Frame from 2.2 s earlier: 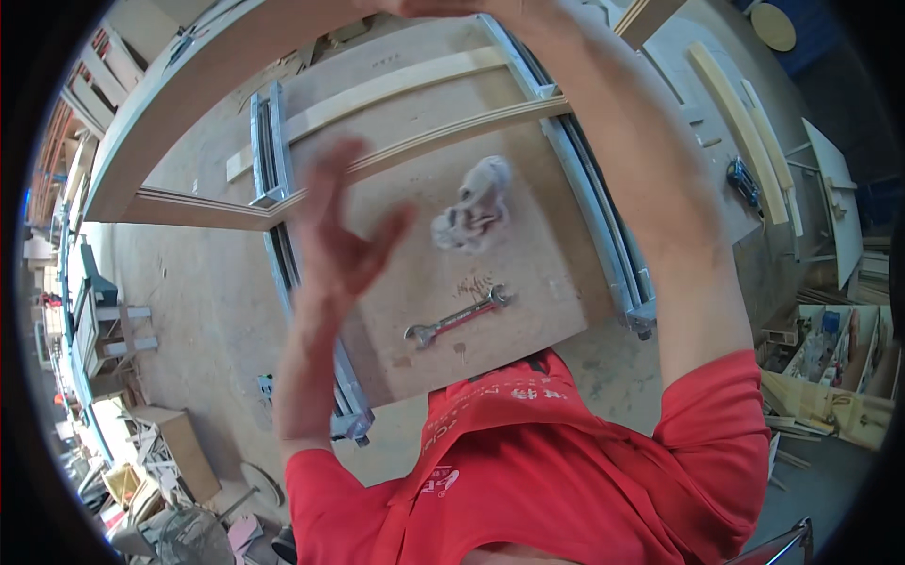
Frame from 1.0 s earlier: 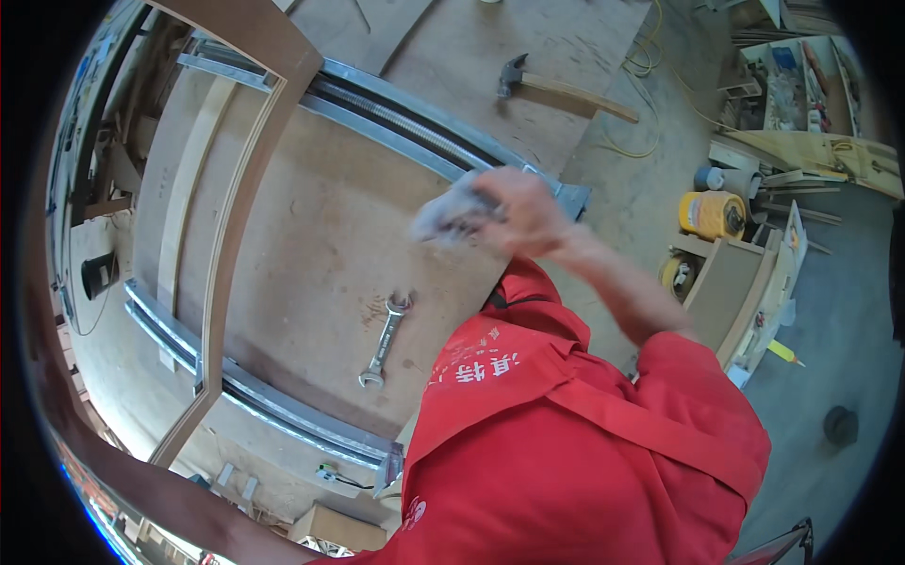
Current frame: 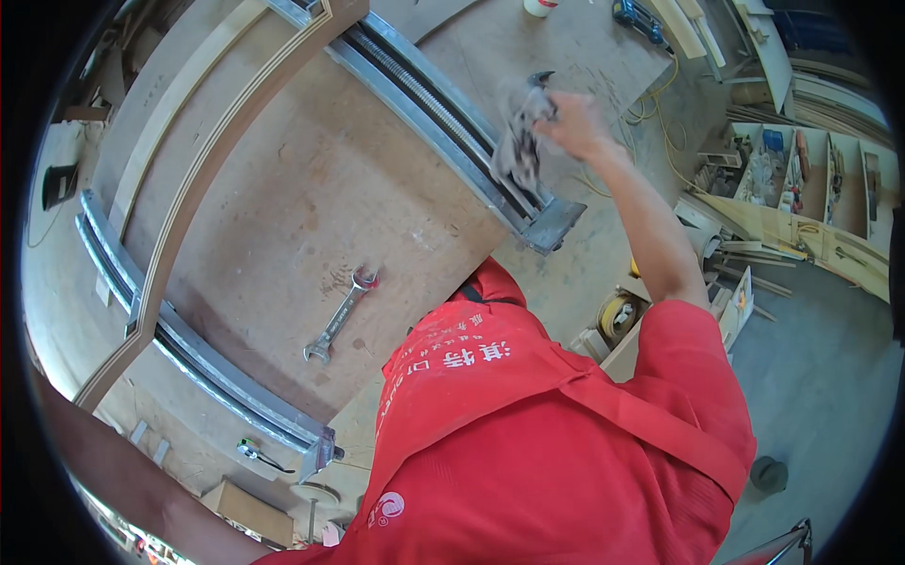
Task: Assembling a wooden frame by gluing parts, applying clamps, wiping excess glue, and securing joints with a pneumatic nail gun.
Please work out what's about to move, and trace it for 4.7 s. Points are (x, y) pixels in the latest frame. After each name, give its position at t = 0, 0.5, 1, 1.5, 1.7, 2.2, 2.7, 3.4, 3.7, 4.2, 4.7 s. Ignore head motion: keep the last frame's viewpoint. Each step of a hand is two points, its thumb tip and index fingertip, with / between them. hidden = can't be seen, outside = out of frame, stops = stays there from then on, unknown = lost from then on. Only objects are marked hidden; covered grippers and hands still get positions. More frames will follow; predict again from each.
rectangular wooden frame: hidden hidden hidden (89, 117) (107, 104) (100, 101) (92, 98) hidden hidden (62, 171) (96, 274)
grey cloth rag: (520, 138) (497, 168) (513, 197) (379, 18) (343, 22) (335, 40) (358, 43) hidden hidden hidden (309, 41)
right hand: (540, 132)/(551, 115) (493, 206)/(496, 189) (531, 183)/(525, 167) (389, 20)/(402, 6) (341, 29)/(356, 15) (335, 29)/(345, 25) (343, 37)/(354, 32) unknown

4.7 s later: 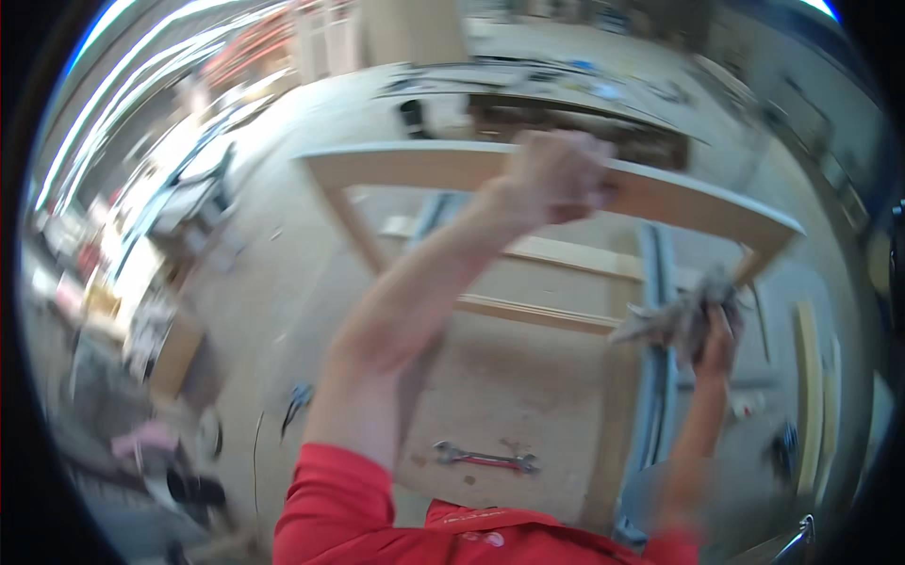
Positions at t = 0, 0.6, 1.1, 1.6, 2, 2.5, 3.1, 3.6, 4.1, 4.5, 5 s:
rectangular wooden frame: (544, 243) (474, 240) (449, 216) (448, 218) (437, 231) (411, 220) (397, 208) (386, 212) (393, 214) (461, 226) (535, 222)
grey cloth rag: (686, 316) (340, 238) (308, 228) (306, 222) (300, 234) (369, 332) (380, 308) (375, 307) (377, 306) (335, 320) (322, 353)
left hand: (599, 184)/(583, 166) (377, 168)/(341, 176) (401, 150)/(367, 157) (390, 147)/(361, 158) (380, 159)/(364, 162) (393, 140)/(351, 152) (392, 136)/(360, 151) (386, 151)/(353, 168) (392, 131)/(351, 153) (372, 139)/(350, 145) (374, 141)/(363, 127)
right hand: (708, 297)/(706, 283) (357, 230)/(358, 223) (321, 196)/(330, 190) (323, 197)/(327, 196) (314, 203)/(314, 201) (381, 326)/(378, 320) (392, 302)/(391, 301) (386, 302)/(385, 297) (391, 302)/(391, 298) (334, 315)/(339, 321) (473, 329)/(464, 335)

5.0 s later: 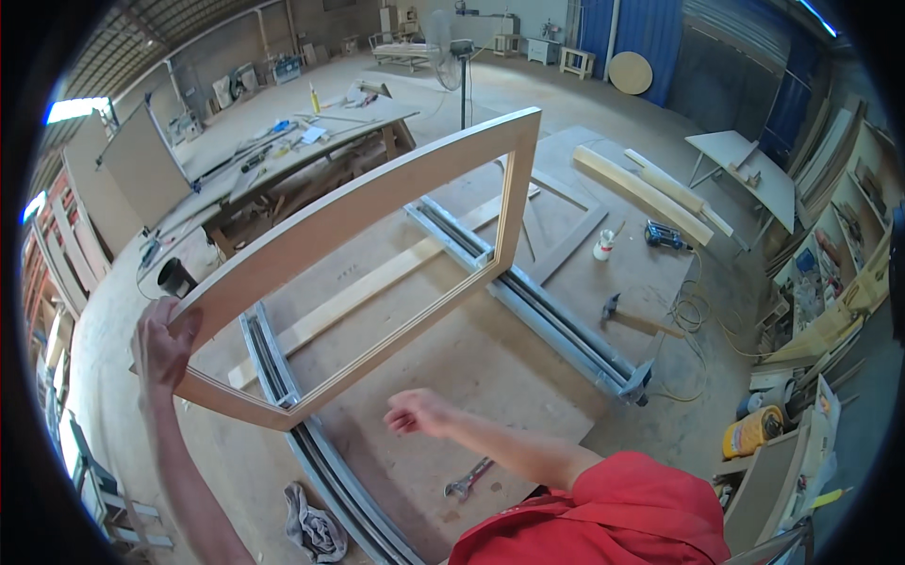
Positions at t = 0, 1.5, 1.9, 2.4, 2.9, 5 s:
rectangular wooden frame: (361, 275) (484, 380) (457, 395) (481, 424) (489, 427) (514, 407)
large wooden set square: (559, 223) (559, 223) (559, 223) (559, 223) (559, 223) (571, 187)
left hand: (195, 311)/(179, 305) (511, 479)/(503, 439) (510, 486)/(500, 455) (564, 489)/(551, 463) (574, 473)/(560, 452) (581, 492)/(550, 471)
right hand: (392, 397)/(391, 408) (569, 448)/(557, 437) (579, 456)/(575, 452) (616, 453)/(611, 452) (617, 447)/(612, 445) (611, 230)/(634, 219)

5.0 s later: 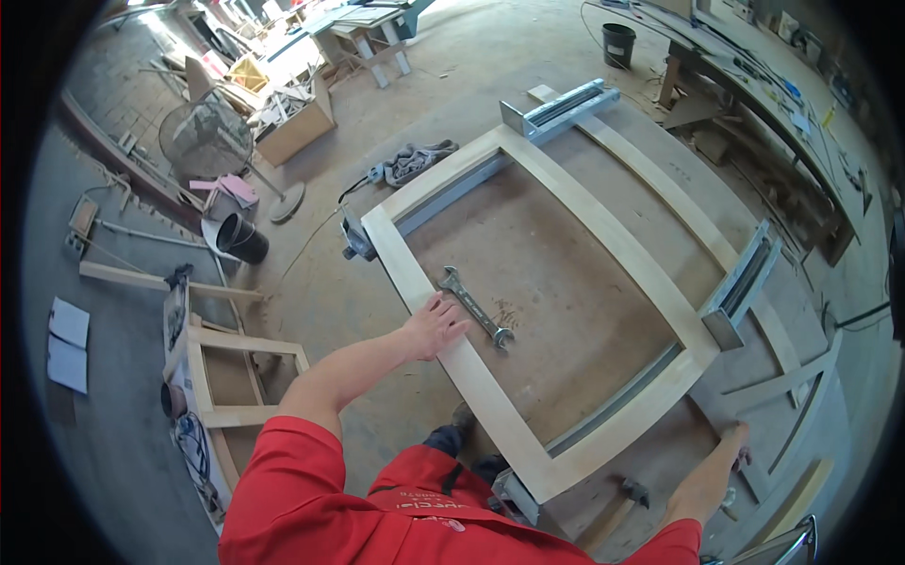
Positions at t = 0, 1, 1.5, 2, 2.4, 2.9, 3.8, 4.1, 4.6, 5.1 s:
rectangular wooden frame: (537, 297) (518, 289) (486, 242) (486, 258) (474, 250) (452, 236) (459, 234) (461, 234) (482, 224) (526, 214)
large wooden set square: (771, 410) (835, 384) (785, 199) (518, 203) (468, 251) (440, 249) (447, 246) (450, 245) (460, 227) (611, 209)
left hand: (432, 347)/(462, 323) (436, 349)/(463, 329) (414, 302)/(439, 286) (422, 306)/(439, 296) (389, 329)/(405, 323) (387, 294)/(401, 277) unknown
right hand: (714, 462)/(717, 495) (828, 459)/(829, 444) (634, 355)/(744, 294) (466, 326)/(491, 286) (431, 360)/(448, 326) (406, 338)/(417, 312) (402, 353)/(418, 326) (405, 347)/(421, 322) (417, 327)/(433, 302) (524, 315)/(544, 285)

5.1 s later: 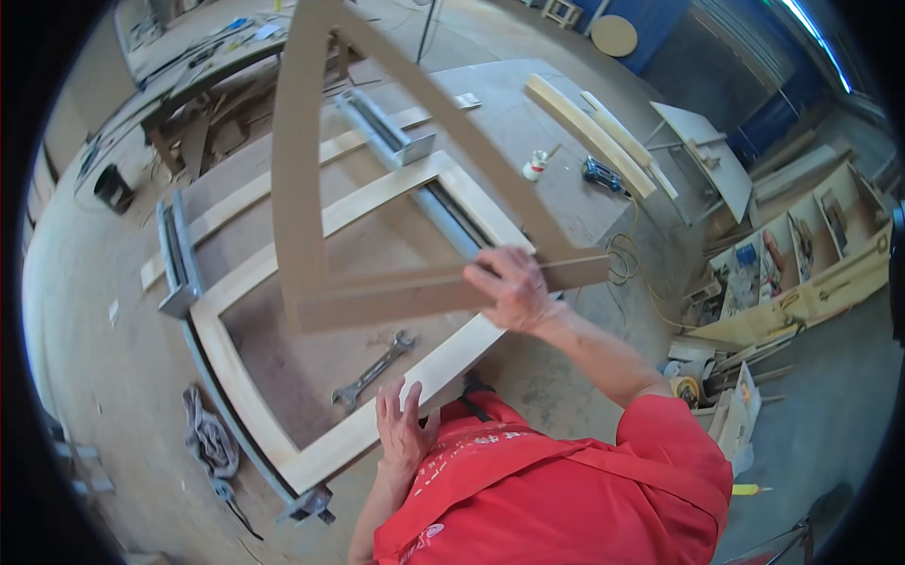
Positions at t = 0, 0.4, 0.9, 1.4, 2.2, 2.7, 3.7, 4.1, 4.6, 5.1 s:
rectangular wooden frame: (361, 311) (401, 262) (394, 260) (420, 282) (396, 299) (401, 303) (400, 309) (399, 312) (405, 314) (382, 304)
large wooden set square: (403, 205) (577, 56) (510, 98) (488, 122) stops
blue pneumatic nail gun: (602, 175) (602, 175) (602, 175) (611, 178) (627, 268) (581, 291) (571, 288) (569, 290) (566, 246) (502, 176)
left hand: (434, 415)/(420, 388) (474, 347)/(452, 336) (468, 334)/(449, 338) (482, 336)/(482, 353) (443, 347)/(436, 376) (446, 350)/(437, 379) stops
right hand: (488, 300)/(471, 275) (587, 110)/(581, 88) (566, 145)/(566, 135) (626, 187)/(620, 172) (629, 269)/(620, 263) (592, 300)/(590, 299) (587, 294)/(585, 287) (583, 292)/(577, 288) (570, 258)/(563, 254) (499, 157)/(489, 175)

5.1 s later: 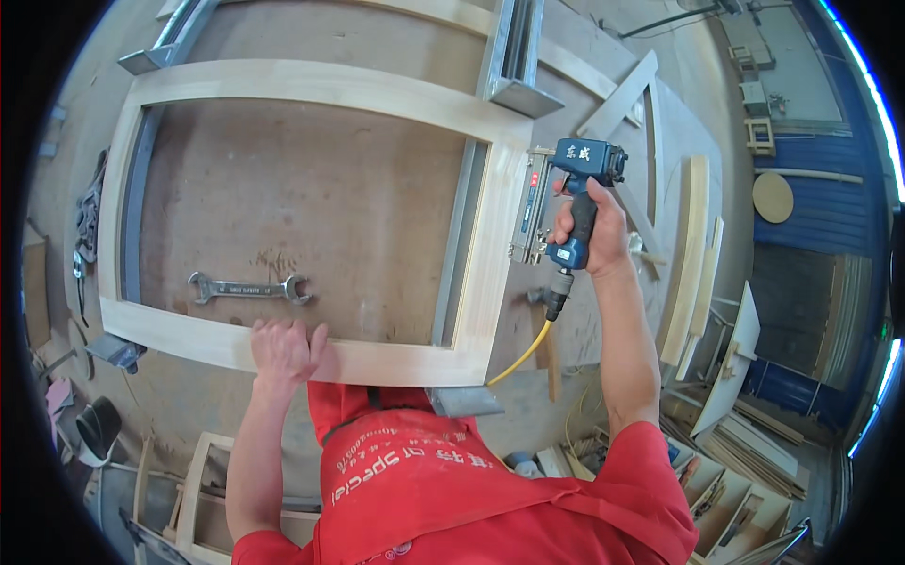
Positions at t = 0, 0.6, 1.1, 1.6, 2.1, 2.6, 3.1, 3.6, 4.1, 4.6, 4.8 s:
rectangular wooden frame: (304, 212) (303, 202) (301, 203) (303, 204) (252, 213) (157, 266) (156, 241) (159, 235) (162, 236) (165, 256) (166, 272)
blue pneumatic nail gun: (573, 195) (561, 165) (556, 164) (546, 165) (531, 81) (83, 157) (88, 143) (91, 141) (98, 137) (78, 238) (88, 317)
left hand: (319, 327)/(299, 340) (320, 321)/(297, 333) (321, 321)/(298, 333) (322, 323)/(300, 334) (313, 343)/(297, 349) (176, 344)/(172, 336) (174, 336)/(176, 338) (179, 337)/(177, 336) (181, 335)/(180, 335) (191, 349)/(189, 342) (195, 350)/(194, 341)
right hand: (590, 180)/(557, 185) (568, 146)/(548, 162) (562, 145)/(544, 164) (553, 146)/(534, 163) (557, 68)/(494, 81) (74, 133)/(87, 160) (83, 128)/(90, 147) (86, 126)/(93, 146) (92, 125)/(102, 144) (67, 232)/(87, 238) (78, 323)/(99, 313)

